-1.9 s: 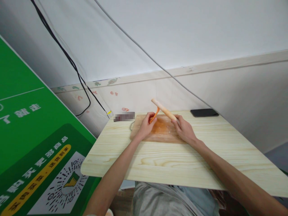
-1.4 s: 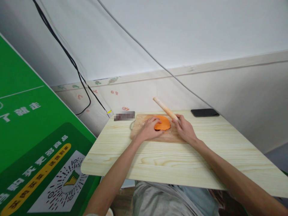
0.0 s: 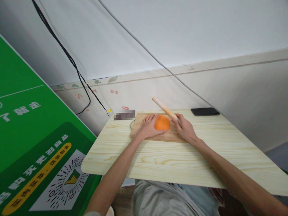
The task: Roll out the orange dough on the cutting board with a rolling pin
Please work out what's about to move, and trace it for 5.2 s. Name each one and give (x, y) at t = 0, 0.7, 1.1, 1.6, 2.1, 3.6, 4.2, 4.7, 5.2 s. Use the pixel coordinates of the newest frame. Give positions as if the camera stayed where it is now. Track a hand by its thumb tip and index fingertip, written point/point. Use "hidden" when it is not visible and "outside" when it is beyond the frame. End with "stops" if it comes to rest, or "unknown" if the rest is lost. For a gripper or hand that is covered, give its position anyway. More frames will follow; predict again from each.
left hand: (164, 130)/(161, 117) (165, 132)/(161, 117) (166, 133)/(162, 118) (163, 134)/(162, 117) (163, 129)/(161, 117) (156, 123)/(152, 115) (156, 122)/(155, 118) stops

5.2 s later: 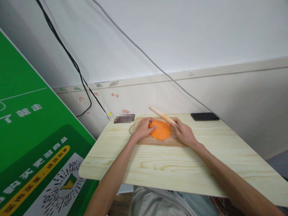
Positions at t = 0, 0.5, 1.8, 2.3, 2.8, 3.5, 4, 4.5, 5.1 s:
wooden rolling pin: (165, 118) (165, 117) (162, 121) (159, 129) (159, 127) (159, 131) (159, 126) (159, 127) (159, 129)
left hand: (155, 126)/(154, 123) (155, 124)/(154, 122) (142, 115)/(145, 114) (145, 123)/(150, 118) (149, 119)/(150, 117) (149, 125)/(150, 120) (150, 119)/(151, 119) (149, 120)/(150, 121) (149, 122)/(151, 121)
right hand: (172, 123)/(171, 122) (172, 123)/(171, 122) (172, 125)/(168, 123) (169, 127)/(165, 128) (167, 120)/(166, 117) (169, 127)/(167, 121) (167, 119)/(167, 118) (167, 120)/(167, 120) (169, 122)/(167, 119)

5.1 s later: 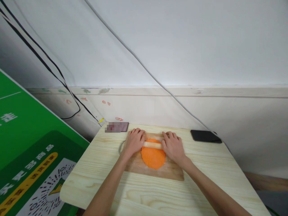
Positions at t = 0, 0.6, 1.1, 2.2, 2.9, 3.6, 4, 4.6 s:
wooden rolling pin: (153, 145) (154, 145) (153, 145) (153, 142) (153, 144) (152, 150) (152, 151) (153, 156)
left hand: (143, 135)/(145, 133) (143, 135)/(145, 134) (142, 135)/(144, 133) (143, 135)/(144, 130) (145, 134)/(143, 130) (143, 143)/(141, 134) (143, 145)/(140, 136) (142, 151)/(140, 139)
right hand: (164, 139)/(163, 133) (164, 139)/(163, 133) (163, 139)/(163, 132) (163, 139)/(162, 131) (161, 139)/(162, 133) (162, 148)/(166, 137) (161, 152)/(168, 142) (161, 161)/(168, 147)

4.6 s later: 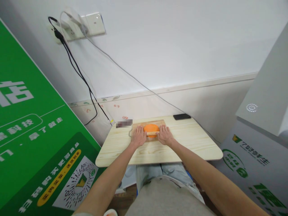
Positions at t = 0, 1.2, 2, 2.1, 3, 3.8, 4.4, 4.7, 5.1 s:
wooden rolling pin: (153, 133) (152, 130) (151, 127) stops
left hand: (145, 132)/(142, 127) (147, 126)/(144, 122) (149, 122)/(147, 121) (149, 123)/(147, 121) (149, 125)/(148, 123) (146, 119)/(145, 121) (146, 124)/(146, 124) stops
right hand: (157, 132)/(161, 126) (155, 125)/(158, 121) (153, 121)/(155, 119) (153, 122)/(155, 120) (155, 124)/(156, 122) (155, 118)/(157, 120) (156, 123)/(156, 121) (155, 120)/(156, 119) (156, 122)/(156, 121)

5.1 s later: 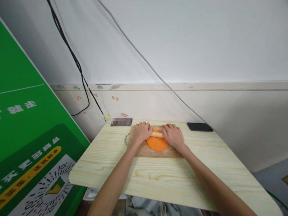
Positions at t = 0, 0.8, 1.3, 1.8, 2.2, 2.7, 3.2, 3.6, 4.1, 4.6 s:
left hand: (150, 126)/(149, 127) (150, 127)/(151, 128) (150, 127)/(150, 128) (150, 127)/(150, 129) (150, 127)/(150, 130) (150, 127)/(150, 129) (153, 126)/(151, 131) (154, 135)/(155, 130) (153, 138)/(154, 133) (157, 134)/(155, 134)
right hand: (165, 128)/(164, 127) (165, 129)/(164, 131) (164, 129)/(164, 131) (164, 129)/(164, 132) (164, 129)/(164, 132) (164, 129)/(163, 130) (163, 129)/(164, 132) (160, 134)/(161, 131) (161, 138)/(158, 132) (160, 133)/(158, 134)

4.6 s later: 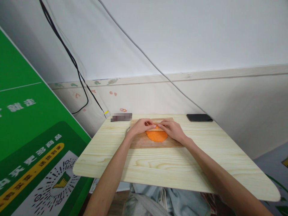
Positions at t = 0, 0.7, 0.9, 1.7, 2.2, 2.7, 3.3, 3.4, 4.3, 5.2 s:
wooden rolling pin: (157, 129) (157, 133) (158, 134) (157, 136) (156, 137) (155, 136) (156, 129) (156, 129) (156, 124) (156, 132)
orange dough: (157, 134) (158, 134) (158, 135) (157, 136) (157, 137) (155, 136) (157, 129) (157, 129) (156, 124) (156, 133)
left hand: (156, 126)/(155, 126) (156, 138)/(157, 131) (157, 139)/(156, 132) (148, 129)/(149, 125) (146, 129)/(148, 129) (145, 127)/(148, 128) (145, 116)/(146, 121) (145, 116)/(145, 120) (145, 110)/(143, 115) (145, 122)/(145, 121)
right hand: (159, 125)/(157, 127) (161, 135)/(159, 132) (161, 137)/(160, 133) (160, 135)/(159, 120) (160, 139)/(162, 119) (162, 134)/(161, 119) (163, 120)/(162, 110) (164, 119)/(162, 109) (162, 110)/(163, 115) (163, 125)/(160, 116)

